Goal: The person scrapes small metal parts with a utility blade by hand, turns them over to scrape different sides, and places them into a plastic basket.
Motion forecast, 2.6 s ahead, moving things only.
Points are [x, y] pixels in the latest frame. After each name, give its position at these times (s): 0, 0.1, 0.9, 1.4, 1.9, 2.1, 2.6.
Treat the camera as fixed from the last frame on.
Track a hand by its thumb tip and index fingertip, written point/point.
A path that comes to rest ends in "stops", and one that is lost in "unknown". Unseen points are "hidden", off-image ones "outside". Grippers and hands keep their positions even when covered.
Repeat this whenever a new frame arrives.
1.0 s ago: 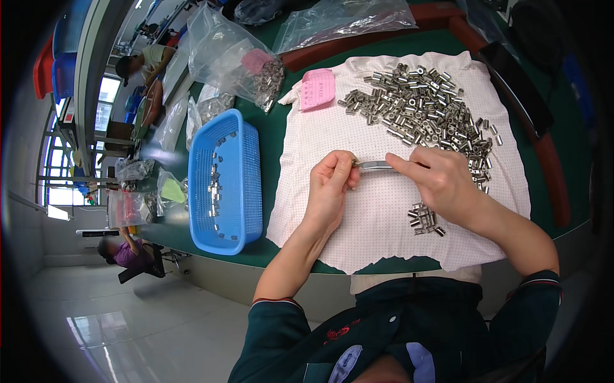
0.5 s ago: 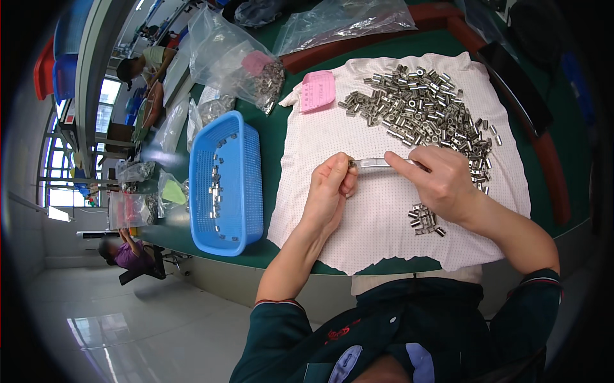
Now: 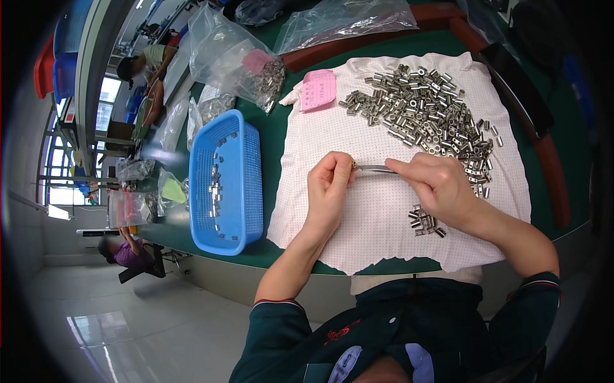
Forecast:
steel utility blade: [377, 169] [376, 168] [377, 168] [377, 168] [375, 164] [378, 160] [382, 153]
left hand: [347, 155]/[357, 167] [347, 156]/[356, 168] [341, 150]/[352, 169] [343, 154]/[355, 167] [342, 152]/[345, 185] [340, 148]/[351, 178] [350, 158]/[351, 152]
right hand: [410, 177]/[389, 164] [411, 176]/[391, 163] [412, 174]/[391, 162] [412, 174]/[390, 163] [416, 168]/[390, 156] [417, 166]/[395, 153] [414, 164]/[397, 150]

